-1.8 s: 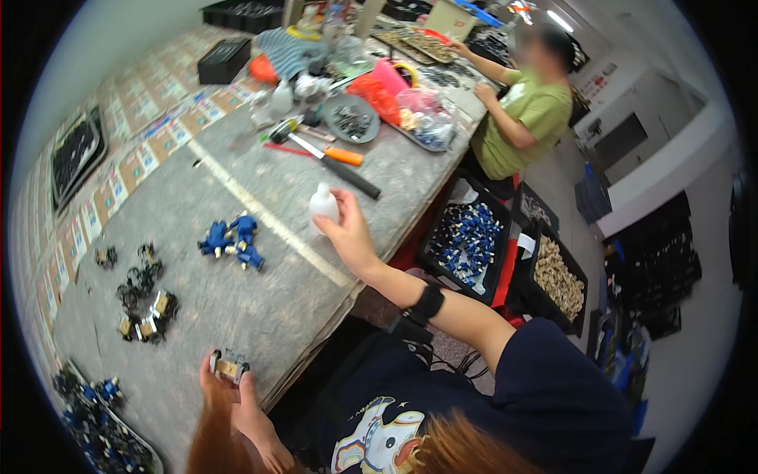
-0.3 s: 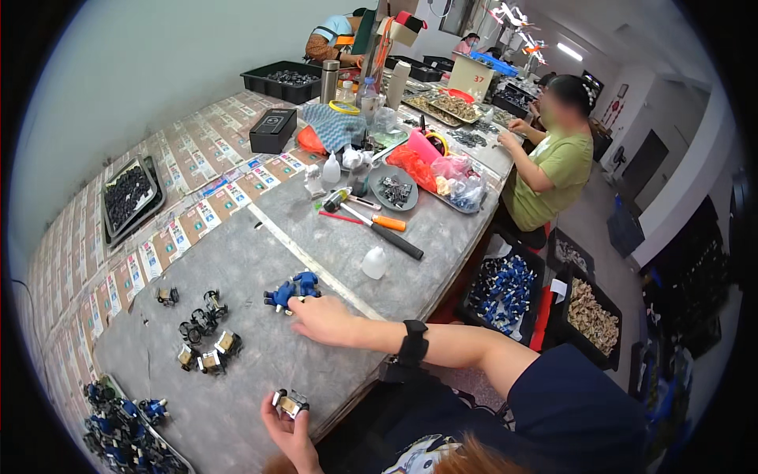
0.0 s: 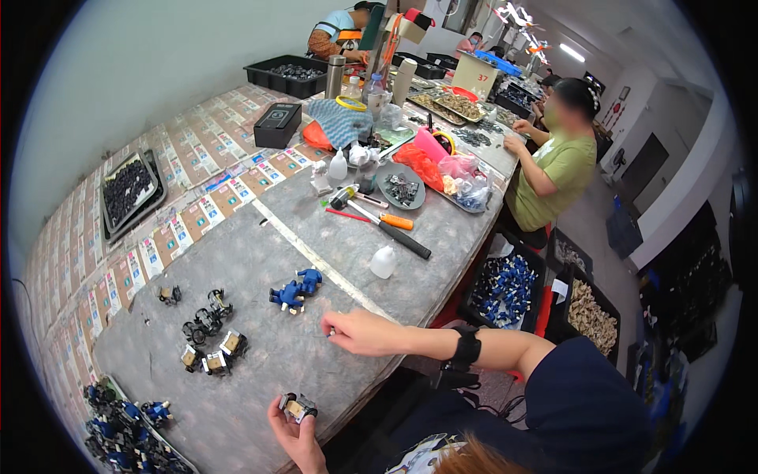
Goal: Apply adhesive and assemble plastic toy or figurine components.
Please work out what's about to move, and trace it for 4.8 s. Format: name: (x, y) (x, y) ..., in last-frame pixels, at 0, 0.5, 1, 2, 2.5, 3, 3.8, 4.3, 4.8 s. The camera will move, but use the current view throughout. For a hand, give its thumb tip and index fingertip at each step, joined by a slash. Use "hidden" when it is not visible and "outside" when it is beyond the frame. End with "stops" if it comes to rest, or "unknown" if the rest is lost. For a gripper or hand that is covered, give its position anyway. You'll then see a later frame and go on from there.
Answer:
toy wheelchair with tan seat: (297, 408) (302, 406) (304, 399) (308, 407) (312, 408) (316, 408) (312, 415) (309, 416) (316, 419)
blue-suited figurine body: (332, 332) (318, 306) (312, 307) (332, 375) (330, 385) (333, 389) (335, 403) stops
left hand: (309, 414)/(285, 396) (319, 411)/(282, 393) (327, 400)/(292, 383) (338, 404)/(295, 385) (340, 405)/(302, 384) (341, 405)/(311, 387) (330, 412)/(311, 396) (320, 412)/(309, 398) (334, 412)/(312, 401)
right hand: (332, 336)/(331, 328) (329, 331)/(324, 308) (315, 313)/(314, 307) (316, 363)/(336, 376) (313, 377)/(334, 387) (318, 376)/(339, 391) (323, 392)/(353, 405) stops

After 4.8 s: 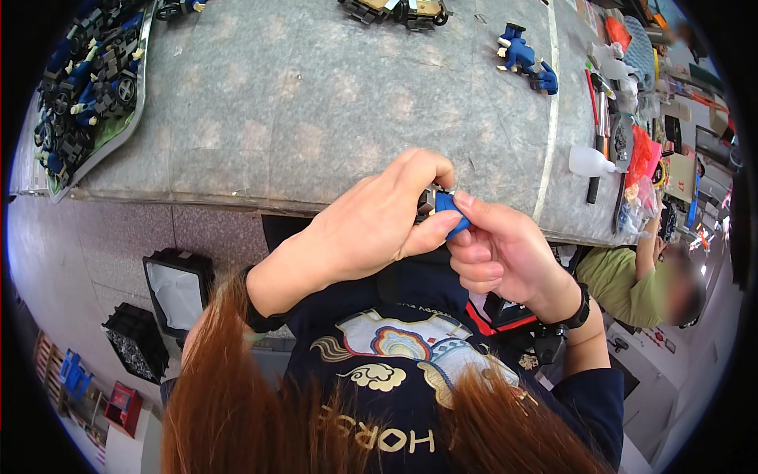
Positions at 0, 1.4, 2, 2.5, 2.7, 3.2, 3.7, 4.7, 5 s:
white plastic glue bottle: (587, 162) (587, 162) (587, 162) (587, 162) (587, 162) (587, 162) (587, 162) (586, 182) (564, 180)
toy wheelchair with tan seat: (429, 204) (433, 212) (428, 199) (411, 253) (407, 224) (309, 91) (159, 53) stops
blue-suited figurine body: (450, 213) (455, 218) (452, 208) (434, 254) (432, 223) (341, 79) (179, 56) stops
toy wheelchair with tan seat: (370, 7) (370, 7) (370, 7) (370, 7) (370, 7) (370, 7) (372, 4) (383, 148) (395, 158)
left hand: (453, 221)/(441, 176) (451, 231)/(446, 185) (413, 179)/(445, 136) (390, 130)/(427, 196) (389, 113)/(427, 169) (329, 100)/(313, 70) (359, 19)/outside (342, 178)/(355, 90) (386, 193)/(409, 117)
right hand: (467, 191)/(471, 240) (476, 196)/(478, 248) (465, 198)/(462, 244) (434, 249)/(436, 276) (437, 217)/(442, 248) (453, 170)/(456, 155) (609, 195)/(623, 193) (588, 176)/(591, 161) (565, 179)/(565, 149)

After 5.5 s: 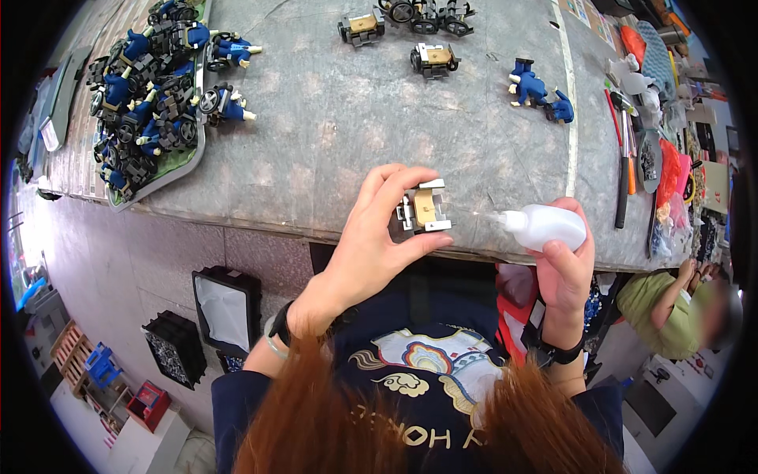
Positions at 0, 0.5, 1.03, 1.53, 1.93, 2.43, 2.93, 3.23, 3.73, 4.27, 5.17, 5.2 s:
white plastic glue bottle: (545, 228) (531, 222) (522, 212) (530, 214) (531, 224) (623, 186) (610, 165) stops
toy wheelchair with tan seat: (424, 209) (429, 209) (428, 207) (427, 208) (426, 208) (421, 207) (413, 199) (418, 204) (444, 210) (451, 233) (446, 230) (443, 230)
blue-suited figurine body: (561, 109) (561, 109) (561, 109) (561, 109) (561, 109) (561, 109) (561, 109) (564, 118) (494, 191) (469, 223) (464, 229) (462, 230)
right hand: (547, 243)/(550, 203) (529, 235)/(549, 202) (522, 218)/(537, 194) (531, 218)/(541, 194) (535, 230)/(541, 202) (629, 194)/(631, 173) (626, 150)/(632, 142) (551, 117)/(563, 107) (514, 201)/(497, 182) (488, 216)/(479, 216) (470, 225)/(469, 238) (470, 229)/(470, 245)

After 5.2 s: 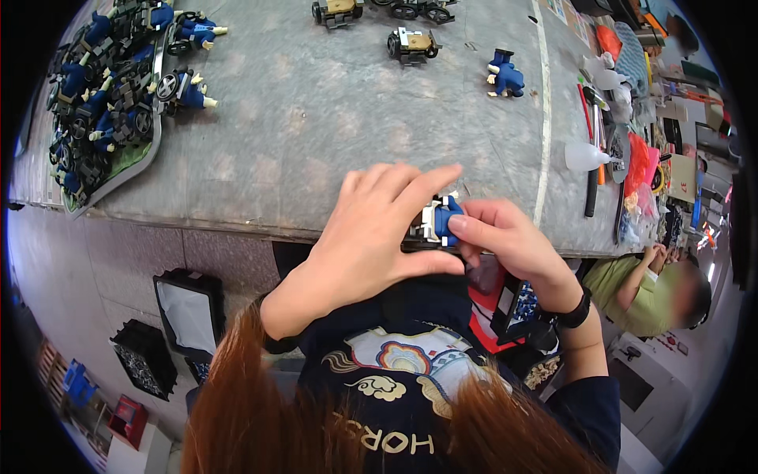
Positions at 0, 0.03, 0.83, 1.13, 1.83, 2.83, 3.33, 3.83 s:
white plastic glue bottle: (584, 156) (584, 156) (584, 156) (584, 156) (584, 156) (515, 205) (511, 196) (506, 191)
toy wheelchair with tan seat: (426, 223) (425, 223) (403, 242) (338, 186) (222, 97) stops
blue-suited figurine body: (448, 222) (446, 223) (430, 243) (357, 172) (246, 89) stops
toy wheelchair with tan seat: (412, 45) (412, 45) (412, 45) (412, 45) (417, 61) (399, 187) (406, 190) (406, 190)
left hand: (438, 244)/(447, 174) (438, 244)/(449, 169) (373, 156)/(417, 209) (310, 112)/(341, 148) (411, 65)/(400, 41) (418, 217)/(397, 153) (420, 218)/(407, 156) (424, 219)/(408, 156)
right hand: (452, 217)/(449, 230) (451, 222)/(450, 237) (431, 248)/(435, 270) (456, 234)/(453, 237) (576, 161)/(599, 153) (505, 227)/(515, 191) (511, 207)/(525, 178) (509, 195)/(515, 175)

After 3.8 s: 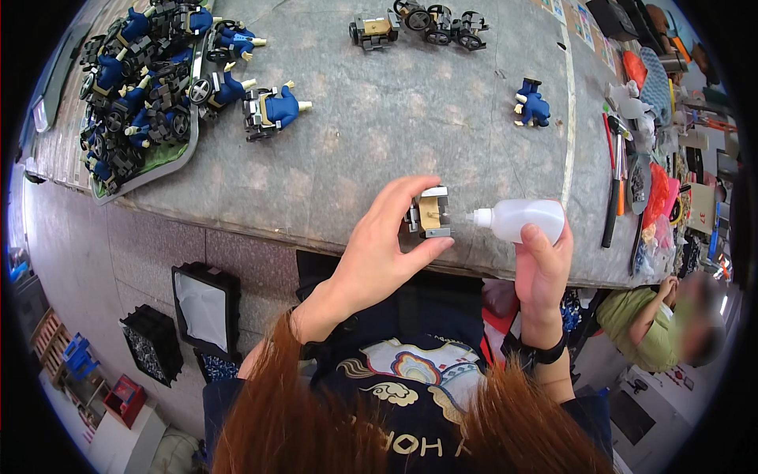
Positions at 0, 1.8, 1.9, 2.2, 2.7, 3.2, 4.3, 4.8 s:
white plastic glue bottle: (523, 220) (602, 212) (602, 207) (598, 187) stops
toy wheelchair with tan seat: (429, 213) (428, 210) (424, 209) (413, 200) (414, 207) (445, 220) (447, 231) (446, 233)
blue-suited figurine body: (534, 107) (534, 107) (534, 107) (534, 107) (539, 119) (503, 212) (464, 230) (460, 229)
left hand: (444, 242)/(433, 181) (443, 239)/(431, 181) (442, 238)/(428, 181) (434, 227)/(416, 168) (434, 233)/(418, 175) (460, 251)/(451, 189) (463, 254)/(465, 201) (464, 252)/(464, 200)
right hand: (526, 225)/(533, 205) (608, 221)/(607, 198) (606, 210)/(610, 191) (604, 195)/(624, 193) (540, 127)/(547, 100) (520, 191)/(503, 214) (472, 203)/(462, 230) (475, 200)/(456, 231)

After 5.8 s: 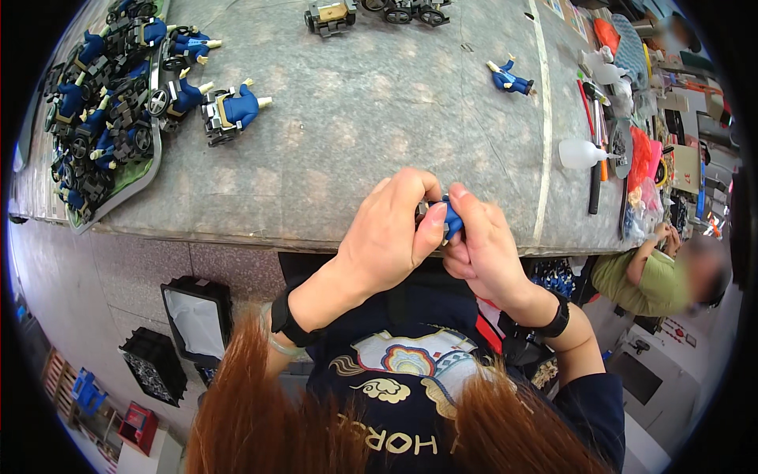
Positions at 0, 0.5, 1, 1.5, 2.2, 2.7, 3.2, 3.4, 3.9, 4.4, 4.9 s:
white plastic glue bottle: (579, 154) (579, 154) (579, 154) (579, 154) (579, 154) (579, 154) (579, 154) (579, 154) (575, 151) (544, 202) (536, 209)
toy wheelchair with tan seat: (424, 214) (404, 225) (394, 235) (392, 240) (398, 254) (388, 232) (238, 129) stops
blue-suited figurine body: (450, 219) (428, 227) (415, 236) (418, 232) (423, 256) (410, 230) (248, 102) stops
toy wheelchair with tan seat: (330, 15) (330, 15) (330, 15) (330, 15) (330, 15) (330, 15) (330, 15) (338, 12) (388, 99) (421, 185) (418, 201)
left hand: (443, 211)/(430, 195) (372, 139)/(425, 153) (378, 136)/(411, 189) (370, 154)/(404, 190) (362, 139)/(427, 207) (381, 127)/(403, 177) (310, 16)/outside (327, 21)/(335, 4) (377, 123)/(393, 70) (428, 219)/(413, 160) (429, 228)/(416, 169)
right hand: (460, 185)/(459, 238) (434, 213)/(432, 241) (413, 230)/(420, 263) (436, 199)/(423, 259) (433, 247)/(431, 270) (435, 235)/(425, 245) (603, 201)/(605, 188) (606, 184)/(614, 173) (566, 152)/(579, 139) (541, 212)/(534, 179) (527, 225)/(543, 190)

